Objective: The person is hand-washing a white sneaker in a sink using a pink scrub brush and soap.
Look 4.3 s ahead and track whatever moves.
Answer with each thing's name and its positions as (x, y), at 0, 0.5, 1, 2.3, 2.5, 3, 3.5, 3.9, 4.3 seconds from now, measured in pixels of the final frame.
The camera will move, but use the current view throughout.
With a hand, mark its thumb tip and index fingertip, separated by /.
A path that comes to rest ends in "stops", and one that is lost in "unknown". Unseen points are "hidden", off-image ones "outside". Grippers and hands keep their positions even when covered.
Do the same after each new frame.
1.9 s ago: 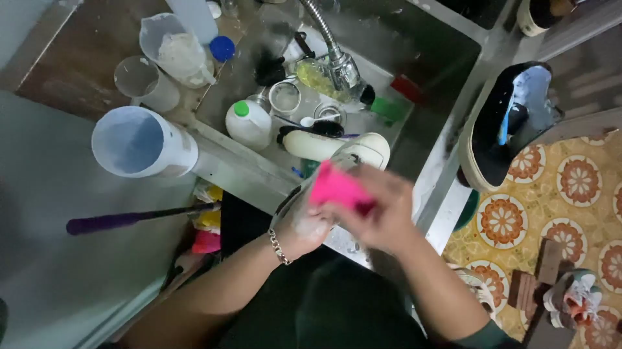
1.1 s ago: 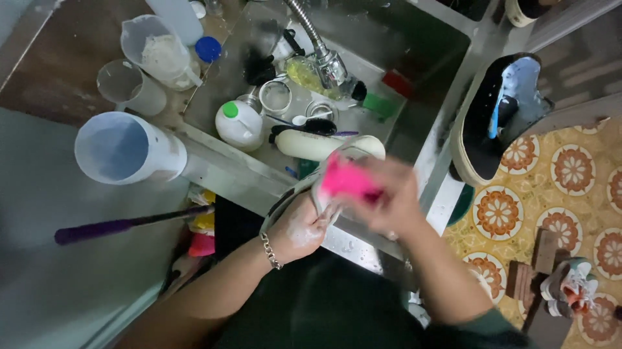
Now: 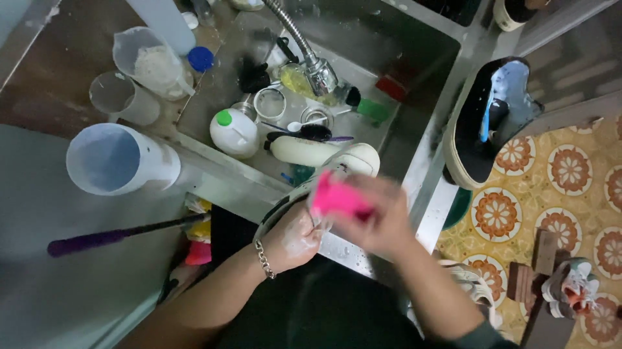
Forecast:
pink scrub brush: (339, 199) (395, 152) hidden (337, 178) (322, 196) (310, 210) (338, 180) (315, 213) (354, 170)
white sneaker: (326, 172) (326, 178) (302, 176) (309, 179) (318, 169) (324, 172) (310, 180) (321, 173) (313, 188)
left hand: (332, 220)/(343, 202) (323, 203)/(323, 202) (298, 181)/(291, 190) (327, 211)/(328, 177) (314, 213)/(318, 181) (317, 221)/(325, 186) (323, 220)/(322, 186) (312, 227)/(317, 190) (304, 214)/(318, 191)
right hand: (324, 214)/(333, 196) (371, 156)/(395, 151) (331, 196)/(341, 193) (318, 195)/(331, 180) (307, 211)/(318, 194) (287, 228)/(298, 204) (317, 196)/(328, 175) (296, 229)/(303, 205) (338, 181)/(349, 177)

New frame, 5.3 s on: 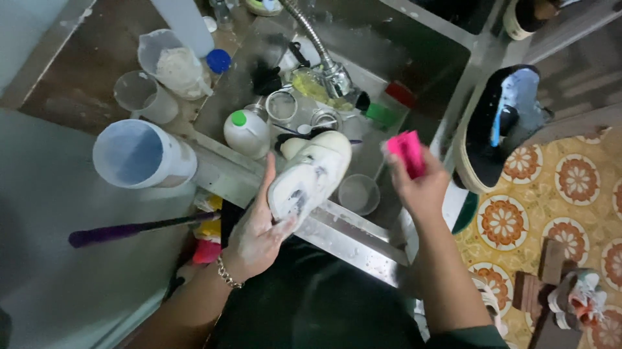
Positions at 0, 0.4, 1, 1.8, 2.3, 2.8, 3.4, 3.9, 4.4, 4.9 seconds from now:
pink scrub brush: (406, 153) (393, 161) (372, 174) (356, 155) (373, 144) (385, 142) (349, 170) (349, 172) (368, 148) (377, 136)
white sneaker: (308, 180) (282, 193) (278, 195) (333, 218) (344, 219) (345, 212) (350, 231) (352, 235) (353, 216) (355, 214)
white insole: hidden hidden (274, 226) (328, 239) (340, 244) (343, 238) (350, 254) (355, 257) (358, 240) (357, 239)
left hand: (298, 219)/(273, 161) (246, 237)/(273, 170) (284, 137)/(265, 117) (341, 164)/(349, 162) (349, 169)/(358, 167) (338, 170)/(337, 177) (345, 178)/(350, 180) (350, 179)/(351, 149) (335, 168)/(350, 153) (336, 151)/(340, 160)
right hand: (387, 157)/(401, 151) (345, 204)/(357, 201) (359, 173)/(373, 161) (326, 162)/(352, 153) (349, 154)/(372, 147) (358, 148)/(381, 142) (318, 184)/(339, 166) (316, 184)/(336, 177) (345, 163)/(361, 152) (351, 152)/(375, 139)

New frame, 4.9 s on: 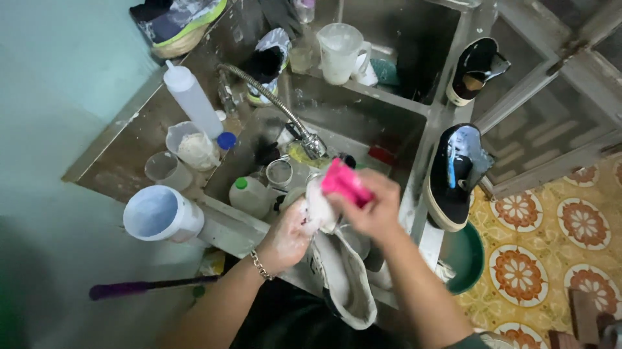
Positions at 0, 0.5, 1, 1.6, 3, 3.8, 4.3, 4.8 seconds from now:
pink scrub brush: (346, 183) (354, 181) (348, 194) (338, 201) (346, 232) (347, 237) (321, 240) (370, 221)
white sneaker: (335, 250) (335, 249) (336, 251) (333, 249) (309, 221) (314, 233) (290, 213) (277, 223)
white insole: (339, 272) (339, 268) (342, 271) (353, 265) hidden (317, 262) (281, 232) (269, 244)
left hand: (315, 198)/(318, 204) (305, 233)/(305, 203) (322, 226)/(324, 191) (302, 207)/(314, 198) (342, 257)/(334, 259) (301, 261)/(303, 236) (281, 260)/(270, 243) (278, 267)/(259, 231)
right hand: (327, 197)/(345, 185) (337, 190)/(350, 184) (329, 206)/(344, 194) (325, 214)/(332, 203) (332, 254)/(340, 221) (330, 251)/(341, 229) (290, 245)/(320, 226) (358, 215)/(374, 210)

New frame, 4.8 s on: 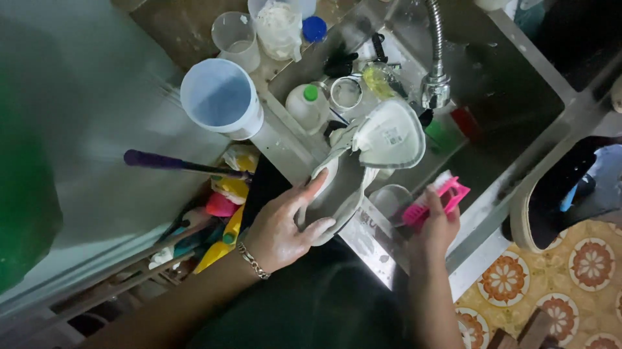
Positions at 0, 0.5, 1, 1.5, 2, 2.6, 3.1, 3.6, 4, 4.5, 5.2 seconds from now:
pink scrub brush: (436, 199) (431, 196) (431, 194) (363, 195) (404, 199) (423, 196) (423, 193) (457, 179) (445, 163) (382, 196) (414, 195)
white sneaker: (355, 170) (348, 165) (356, 166) (353, 169) (421, 168) (405, 160) (411, 162) (446, 151) (440, 132) (435, 137) (435, 137)
white insole: (336, 189) (332, 188) (336, 188) (327, 180) (379, 167) (363, 174) (375, 177) (336, 166) (317, 164) (324, 167) (366, 176)
left hand: (337, 218)/(329, 169) (333, 219)/(315, 168) (326, 221)/(320, 183) (311, 221)/(303, 187) (368, 183)/(361, 180) (364, 154)/(356, 153) (388, 161)/(367, 157) (324, 176)/(314, 175) (313, 211)/(298, 180) (320, 217)/(301, 163) (348, 226)/(349, 181)
right hand: (428, 188)/(445, 189) (426, 190)/(446, 189) (419, 190)/(443, 185) (331, 214)/(351, 203) (369, 206)/(388, 197) (374, 193)/(396, 191) (384, 195)/(405, 187) (433, 167)/(447, 163) (430, 152)/(439, 161) (380, 205)/(382, 203) (391, 203)/(413, 189)

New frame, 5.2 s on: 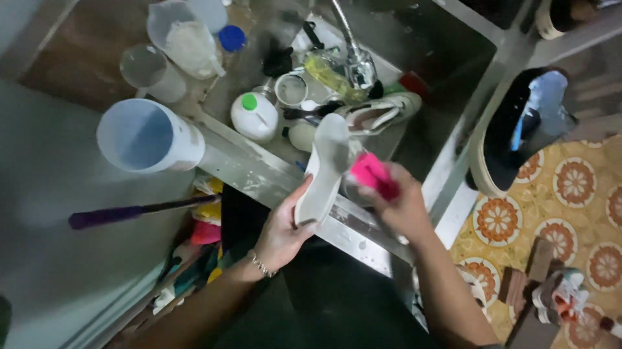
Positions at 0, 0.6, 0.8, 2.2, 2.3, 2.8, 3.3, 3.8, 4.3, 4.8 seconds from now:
pink scrub brush: (372, 175) (359, 191) (364, 187) (357, 195) (356, 193) (361, 189) (341, 209) (337, 213) (366, 188) (364, 199)
white insole: (324, 170) (340, 181) (340, 180) (343, 174) (338, 184) (338, 184) (352, 175) (352, 177) (339, 187) (347, 181)
left hand: (319, 224)/(310, 179) (339, 229)/(332, 174) (338, 228)/(330, 172) (335, 225)/(327, 170) (336, 226)/(327, 170) (335, 227)/(327, 172) (337, 232)/(329, 177) (331, 229)/(326, 179) (335, 231)/(328, 175) (337, 230)/(331, 180)
right hand: (352, 190)/(370, 170) (338, 201)/(354, 191) (345, 197)/(361, 187) (344, 205)/(353, 200) (343, 203)/(353, 196) (349, 201)/(361, 192) (331, 220)/(336, 201) (328, 229)/(332, 205) (349, 202)/(364, 186) (350, 211)/(362, 198)

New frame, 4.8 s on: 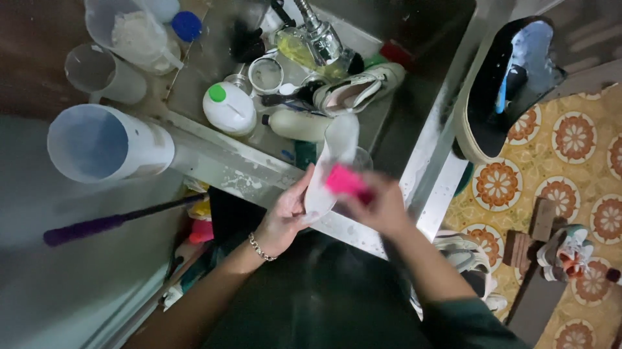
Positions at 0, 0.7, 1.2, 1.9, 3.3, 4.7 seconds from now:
pink scrub brush: (348, 184) (324, 207) (349, 179) (320, 219) (337, 191) (371, 148)
white insole: (329, 167) (320, 190) (314, 200) (324, 193) (302, 214) (297, 209)
left hand: (323, 219)/(314, 167) (292, 237)/(299, 194) (300, 230)/(300, 202) (296, 230)/(298, 205) (281, 242)/(286, 215) (267, 245)/(268, 218)
right hand: (334, 198)/(345, 183) (312, 224)/(320, 203) (333, 191)/(351, 175) (311, 236)/(322, 220) (331, 203)/(338, 192) (361, 162)/(379, 134)

